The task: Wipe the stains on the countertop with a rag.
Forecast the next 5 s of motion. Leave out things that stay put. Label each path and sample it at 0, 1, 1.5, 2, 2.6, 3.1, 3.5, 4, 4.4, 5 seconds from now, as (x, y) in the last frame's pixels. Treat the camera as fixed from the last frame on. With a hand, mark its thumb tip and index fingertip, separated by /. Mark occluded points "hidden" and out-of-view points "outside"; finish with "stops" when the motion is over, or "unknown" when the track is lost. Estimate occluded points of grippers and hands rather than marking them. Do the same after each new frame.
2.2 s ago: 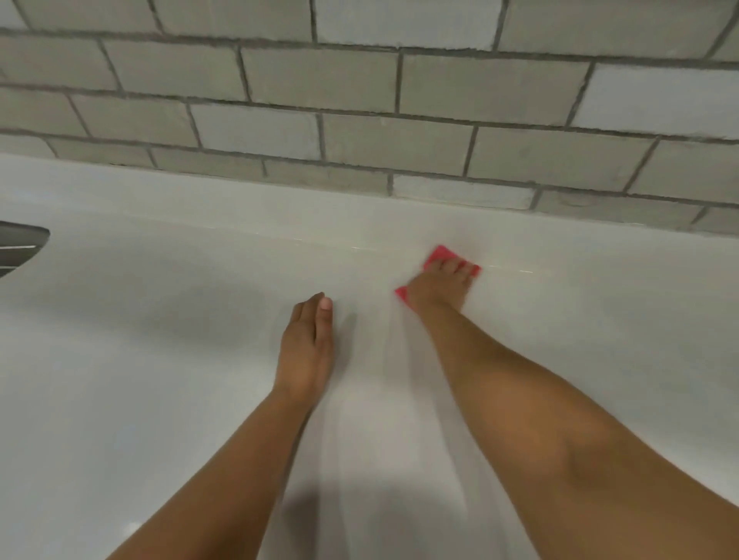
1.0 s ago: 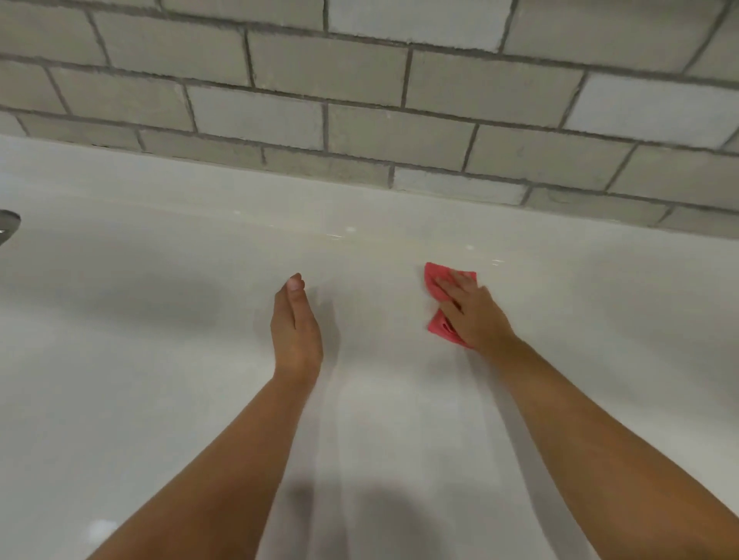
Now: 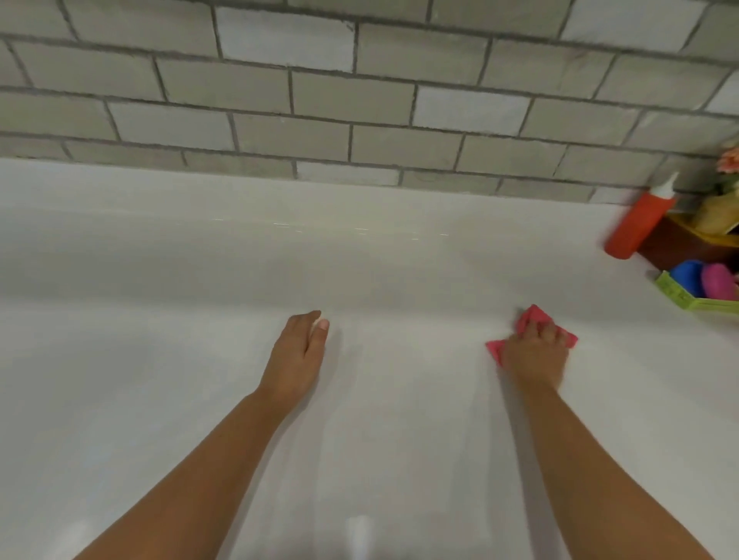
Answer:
pink-red rag: (531, 337) (457, 448) (713, 451) (453, 465) (359, 497) (572, 474) (688, 402) (584, 306) (494, 346) (344, 464)
left hand: (320, 320)/(318, 309) (434, 379)/(425, 362) (450, 421)/(436, 402) (313, 437)/(310, 408) (244, 439)/(256, 409) (432, 401)/(422, 371) (480, 346)/(466, 327) (486, 347)/(464, 333) (450, 326)/(447, 315) (292, 385)/(308, 374)
right hand: (509, 331)/(530, 323) (466, 455)/(455, 407) (723, 456)/(720, 435) (457, 468)/(447, 423) (348, 506)/(346, 450) (539, 488)/(551, 425) (668, 397)/(681, 374) (568, 299)/(572, 296) (484, 351)/(482, 323) (316, 490)/(320, 428)

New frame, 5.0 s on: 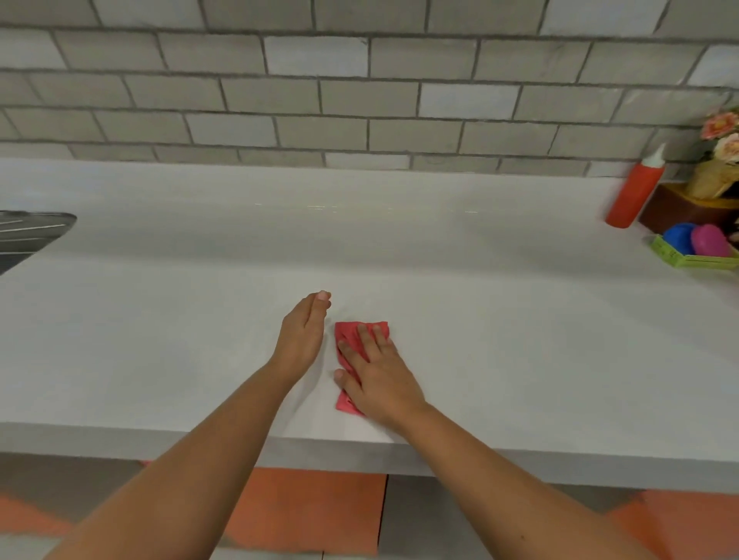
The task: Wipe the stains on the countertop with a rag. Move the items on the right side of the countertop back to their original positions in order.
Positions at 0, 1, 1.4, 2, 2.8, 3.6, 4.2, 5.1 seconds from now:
orange jug with white cap: outside outside outside outside outside (602, 219) (351, 212) (177, 183)
left hand: (320, 291)/(332, 293) (541, 286)/(546, 282) (682, 292)/(683, 289) outside outside (568, 272)/(541, 218) (365, 255)/(339, 205) (209, 221)/(195, 183)
right hand: (337, 367)/(341, 333) (613, 334)/(590, 326) outside outside outside (578, 213)/(571, 227) (353, 198)/(354, 212) (194, 176)/(204, 189)

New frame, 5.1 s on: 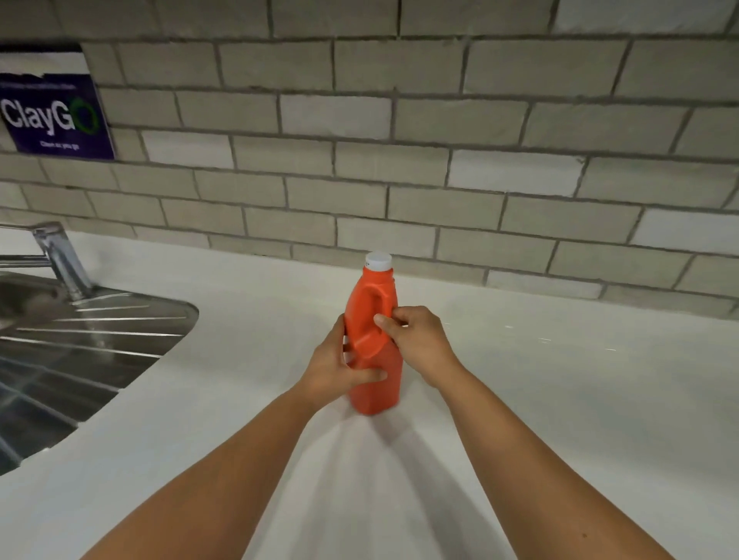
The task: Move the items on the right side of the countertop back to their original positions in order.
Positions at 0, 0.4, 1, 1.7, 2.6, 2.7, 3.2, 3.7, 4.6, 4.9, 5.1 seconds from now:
orange jug with white cap: (374, 337) (351, 305) (358, 282) (365, 278) stops
left hand: (388, 377)/(367, 317) (358, 333)/(327, 285) (351, 303)/(345, 266) (365, 311)/(357, 267) (626, 370)/(603, 373) (733, 411)/(700, 410) outside outside outside outside outside
right hand: (376, 315)/(391, 336) (350, 286)/(360, 305) (361, 272)/(361, 285) (383, 275)/(389, 265) (684, 411)/(666, 432) outside outside unknown

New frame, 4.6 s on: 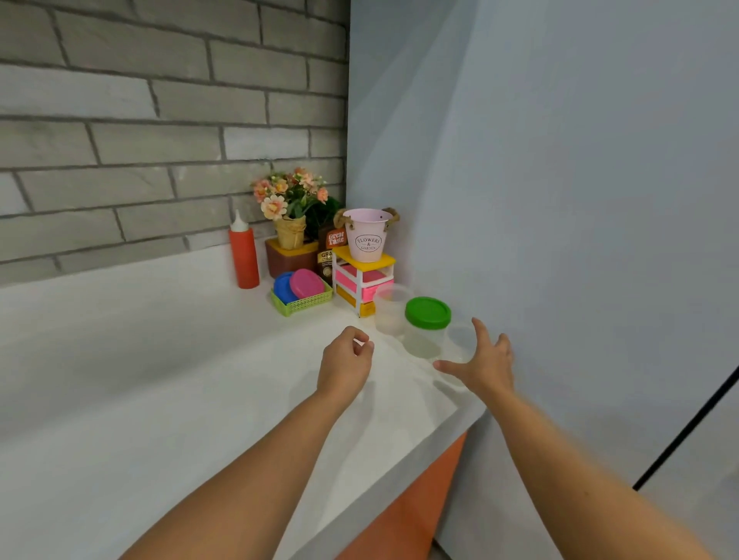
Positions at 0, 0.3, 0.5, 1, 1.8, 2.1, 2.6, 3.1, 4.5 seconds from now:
clear three-cup container with green lid: (426, 327) (425, 325) (424, 327) (343, 333) outside outside outside outside outside
left hand: (367, 338)/(365, 337) (369, 341)/(366, 338) (363, 342)/(360, 339) (285, 339)/(275, 331) outside outside outside outside outside
right hand: (435, 361)/(477, 318) (448, 357)/(464, 343) (447, 359)/(459, 349) (378, 361)/(403, 307) (18, 445)/(92, 350) outside outside outside outside

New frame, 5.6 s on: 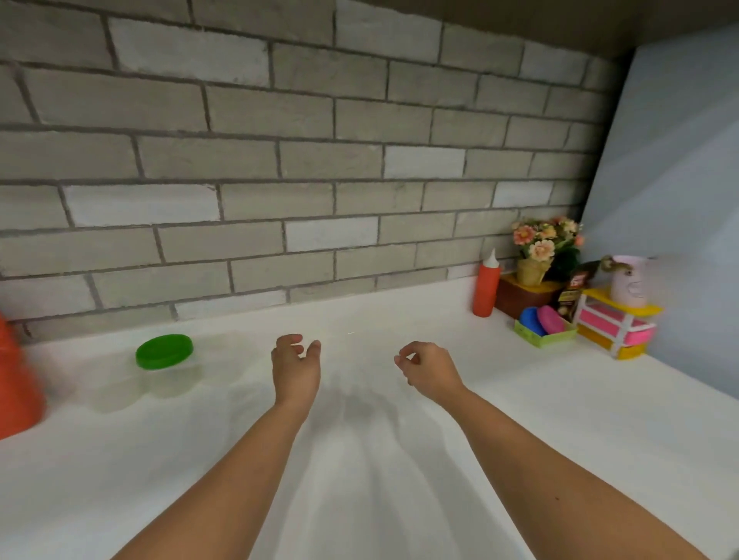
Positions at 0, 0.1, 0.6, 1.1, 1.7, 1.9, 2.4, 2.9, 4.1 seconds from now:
pink bucket with rope handles: (632, 279) (632, 279) (632, 279) (632, 279) (632, 279) (634, 282) (627, 280) (594, 266) (230, 400)
left hand: (313, 340)/(301, 337) (352, 341)/(339, 338) (472, 343)/(466, 342) (542, 322)/(542, 324) (610, 289)/(607, 295) (619, 271)/(610, 277) (623, 263)/(611, 266) (592, 254)/(579, 258) (178, 402)/(190, 386)
right hand: (396, 354)/(399, 356) (431, 357)/(432, 362) (534, 357)/(528, 363) (613, 334)/(605, 340) (682, 272)/(681, 278) (677, 260)/(660, 266) (658, 258)/(642, 263) (623, 247)/(607, 254) (243, 362)/(237, 367)

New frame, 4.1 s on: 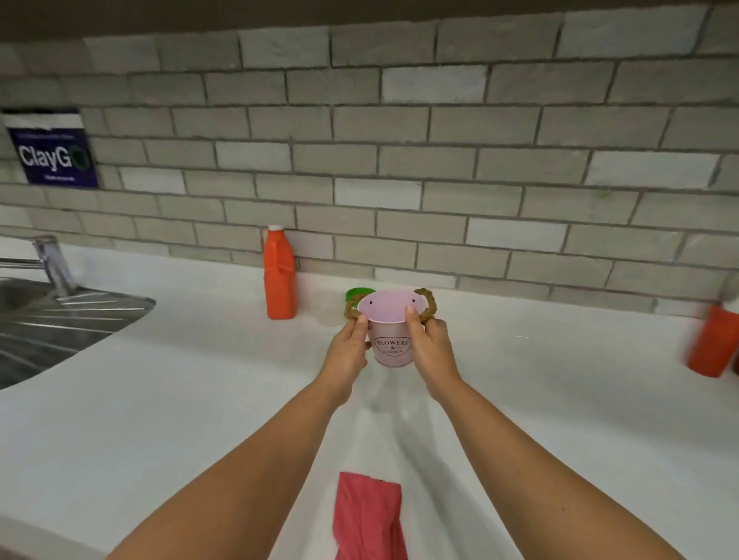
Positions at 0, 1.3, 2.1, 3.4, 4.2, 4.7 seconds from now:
pink bucket with rope handles: (391, 327) (237, 304) (236, 296) (242, 290) (242, 290) hidden
left hand: (364, 311)/(371, 309) (208, 284)/(221, 285) (209, 278)/(222, 278) (237, 275)/(247, 280) (402, 319)/(412, 340) (566, 381)/(583, 413)
right hand: (405, 300)/(401, 308) (235, 290)/(245, 288) (227, 288)/(241, 281) (266, 297)/(265, 301) (440, 353)/(436, 357) (630, 444)/(617, 445)

